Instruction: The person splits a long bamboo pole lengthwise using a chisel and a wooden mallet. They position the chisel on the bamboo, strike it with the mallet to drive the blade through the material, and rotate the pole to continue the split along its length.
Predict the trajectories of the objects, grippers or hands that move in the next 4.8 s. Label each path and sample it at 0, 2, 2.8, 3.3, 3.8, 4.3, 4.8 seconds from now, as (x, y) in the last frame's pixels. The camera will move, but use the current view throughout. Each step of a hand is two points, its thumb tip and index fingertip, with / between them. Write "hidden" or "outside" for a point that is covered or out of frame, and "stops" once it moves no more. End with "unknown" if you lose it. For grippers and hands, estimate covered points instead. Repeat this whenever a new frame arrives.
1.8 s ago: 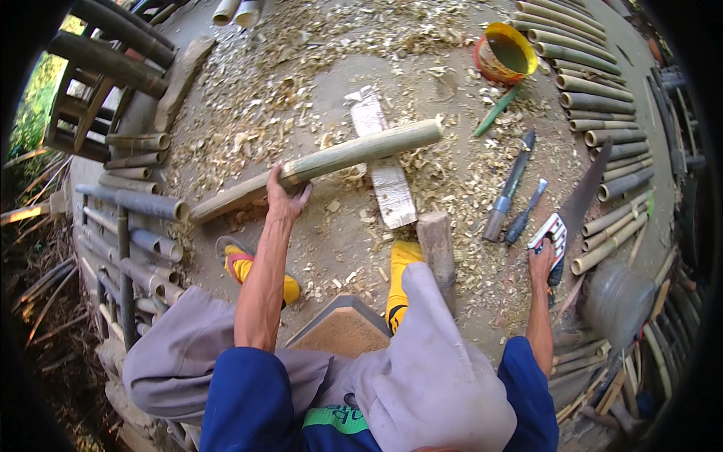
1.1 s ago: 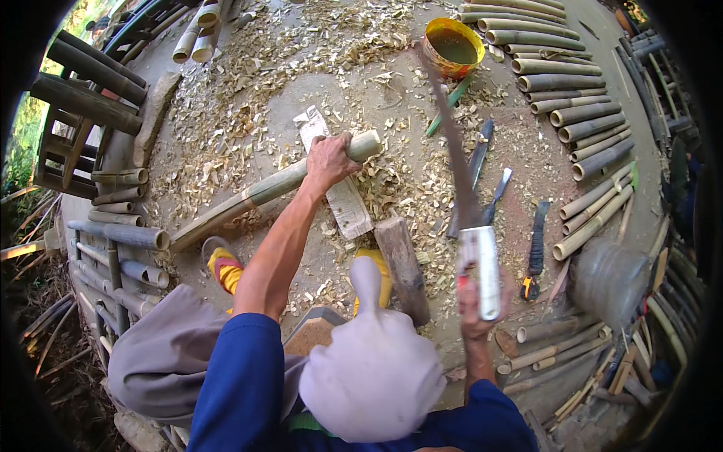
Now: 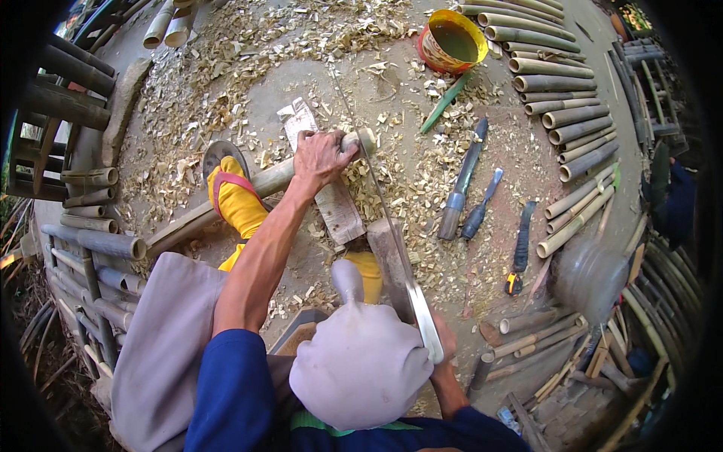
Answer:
long slit bamboo pole: (269, 181) (273, 177) (273, 173) (349, 172) (412, 91) (367, 131) (343, 152)
hand saw with white handle: (390, 232) (482, 221) (569, 238) stops
chisel with black handle: (481, 207) (481, 207) (481, 207) (481, 207) (483, 206) (480, 231) (363, 218)
left hand: (359, 145)/(342, 140) (353, 143)/(342, 133) (266, 162)/(272, 176) (341, 158)/(335, 155) (332, 184)/(316, 153) (278, 193)/(279, 161) (327, 159)/(315, 124)
right hand: (417, 322)/(429, 299) (463, 308)/(482, 295) (541, 270)/(550, 264) (509, 252)/(523, 241) (468, 214)/(484, 209) (468, 246)/(471, 236) (362, 247)/(375, 231)

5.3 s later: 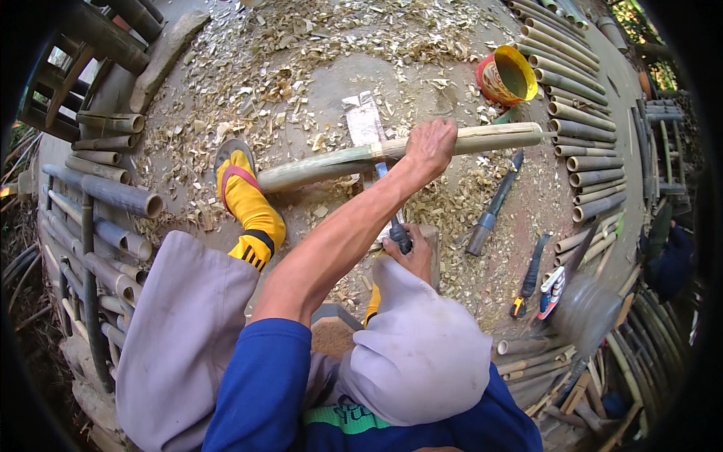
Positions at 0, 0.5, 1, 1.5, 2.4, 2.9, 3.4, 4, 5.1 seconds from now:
long slit bamboo pole: (390, 150) (387, 152) (386, 156) (362, 159) (384, 151) (384, 151) (384, 151) (384, 151) (398, 118)
chisel with black handle: (392, 215) (356, 184) (325, 197) (324, 194) (429, 205) (504, 246) stops
long thin bamboo strip: hidden hidden hidden hidden hidden (342, 25) (418, 42) hidden hidden
left hand: (441, 136)/(441, 134) (449, 142)/(450, 143) (451, 145)/(453, 145) (373, 157)/(374, 145) (288, 67)/(300, 40) (379, 11)/(385, 27) (389, 99)/(357, 83) (338, 127)/(330, 120) (358, 113)/(337, 66)
right hand: (385, 241)/(398, 229) (347, 229)/(359, 213) (336, 235)/(345, 218) (321, 236)/(330, 219) (413, 240)/(427, 234) (467, 246)/(493, 232) (415, 109)/(422, 100) (466, 185)/(469, 174) (473, 232)/(498, 220)

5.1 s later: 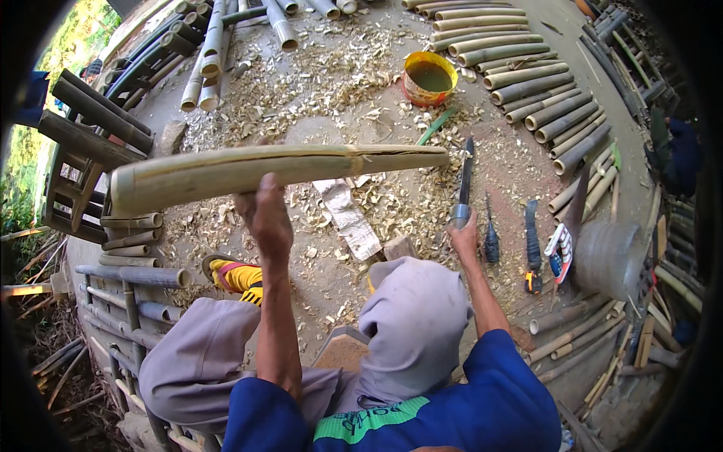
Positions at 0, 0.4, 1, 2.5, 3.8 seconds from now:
long slit bamboo pole: (288, 166) (260, 198) (185, 407) (192, 389) (202, 316)
long machete knife: (464, 186) (568, 145) (269, 285) (248, 302) (302, 238)
left hand: (264, 174)/(250, 150) (270, 182)/(236, 147) (198, 404)/(167, 369) (199, 429)/(169, 390) (221, 313)/(198, 299)
right hand: (453, 227)/(473, 207) (556, 213)/(562, 195) (305, 351)/(313, 321) (297, 348)/(298, 323) (329, 281)/(338, 265)

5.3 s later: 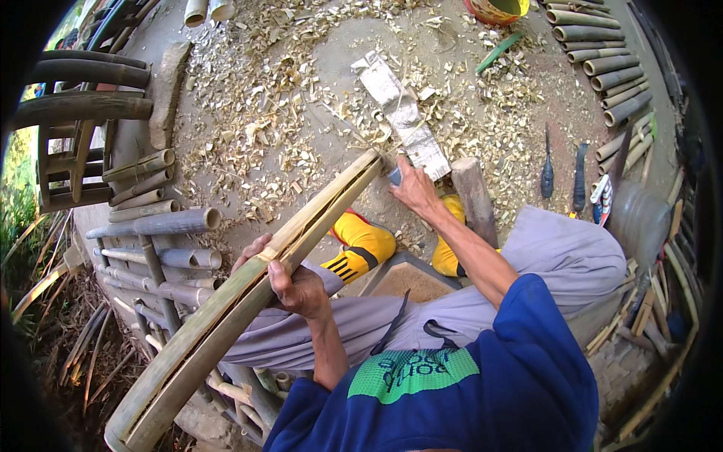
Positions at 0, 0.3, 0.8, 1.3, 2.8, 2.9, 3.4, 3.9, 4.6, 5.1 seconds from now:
long slit bamboo pole: (260, 271) (243, 287) (217, 170) (266, 294) (282, 331) (278, 331) (262, 322) (254, 308) (257, 311) (264, 302)
long machete knife: (361, 141) (372, 142) (382, 100) (300, 214) (290, 223) (327, 208) (333, 185) (328, 145) (335, 190) (361, 128)
left hand: (275, 264)/(241, 251) (276, 253)/(244, 242) (255, 176)/(236, 168) (285, 299)/(258, 230) (312, 297)/(266, 277) (316, 297)/(268, 276) (291, 296)/(256, 275) (279, 295)/(248, 268) (288, 297)/(255, 269) (288, 301)/(253, 272)
right hand: (392, 185)/(400, 168) (394, 181)/(401, 163) (398, 173)/(410, 147) (360, 259)/(370, 229) (361, 255)/(361, 227) (364, 244)/(366, 218) (367, 217)/(368, 192) (370, 180)/(374, 159) (365, 211)/(367, 190) (395, 171)/(401, 153)

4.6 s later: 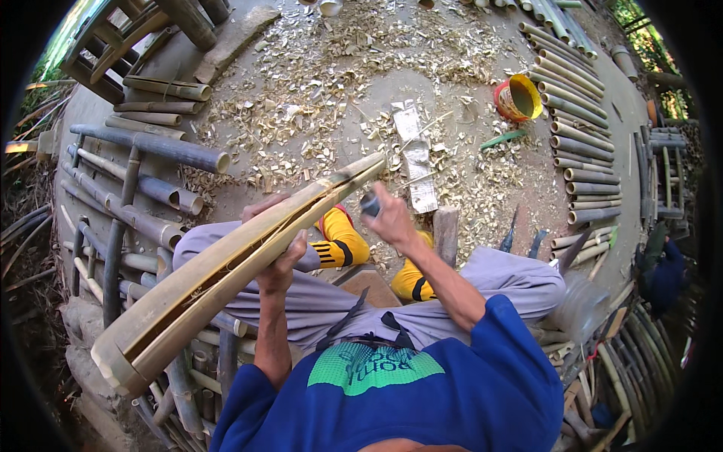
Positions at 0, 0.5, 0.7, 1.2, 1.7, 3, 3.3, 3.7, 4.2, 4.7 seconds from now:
long slit bamboo pole: (262, 240) (274, 234) (282, 225) (295, 257) (309, 269) (316, 192) (351, 187) (406, 171) (409, 168) (413, 142)
long machete knife: (352, 183) (381, 152) (387, 155) (570, 198) (517, 207) stops
flat whitish wooden block: (415, 156) (415, 156) (415, 156) (415, 156) (415, 156) (415, 156) (415, 156) (415, 156) (415, 156) (429, 136)
left hand: (300, 236)/(280, 202) (299, 240)/(277, 204) (298, 239)/(286, 203) (276, 250)/(290, 222) (282, 281)/(309, 259) (304, 194)/(313, 163) (336, 190)/(350, 164) (405, 186)/(394, 136) (408, 192)/(398, 153) (401, 175)/(401, 147)
right hand: (365, 211)/(375, 195) (392, 196)/(401, 185) (396, 199)/(407, 187) (553, 221)/(569, 216) (461, 193)/(467, 179) (415, 186)/(412, 176) (424, 185)/(423, 179) (616, 300)/(630, 297) (406, 195)/(429, 173) (474, 178)/(488, 165)

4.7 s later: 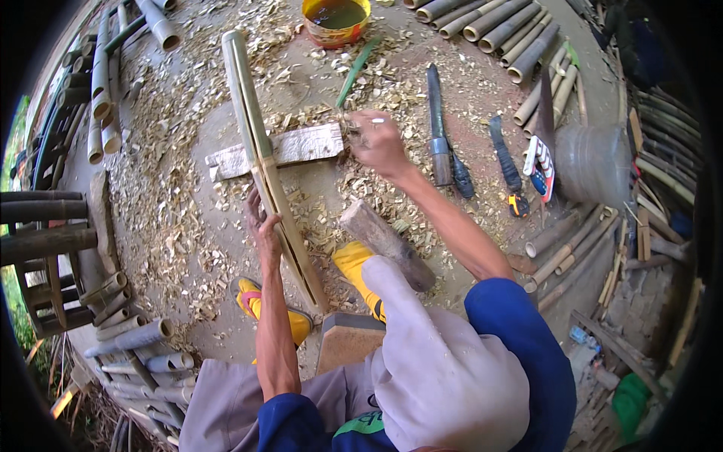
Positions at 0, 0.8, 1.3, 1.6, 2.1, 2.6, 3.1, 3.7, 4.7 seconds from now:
short knife with wrapped handle: (505, 155) (402, 175) (278, 217) (271, 207) (268, 178) (258, 125) (252, 97) (245, 80) (302, 193)
left hand: (281, 219)/(263, 188) (292, 185)/(263, 183) (291, 187)/(278, 188) (288, 186)/(278, 188) (277, 185)/(271, 189) (293, 193)/(267, 187) (294, 192)/(270, 190) (283, 164)/(251, 166) (293, 177)/(271, 181)
right hand: (362, 143)/(362, 117) (398, 174)/(400, 165) (271, 209)/(271, 207) (264, 199)/(263, 200) (262, 174)/(265, 180) (250, 118)/(252, 121) (245, 98)/(247, 100) (239, 80)/(240, 83) (301, 199)/(299, 184)

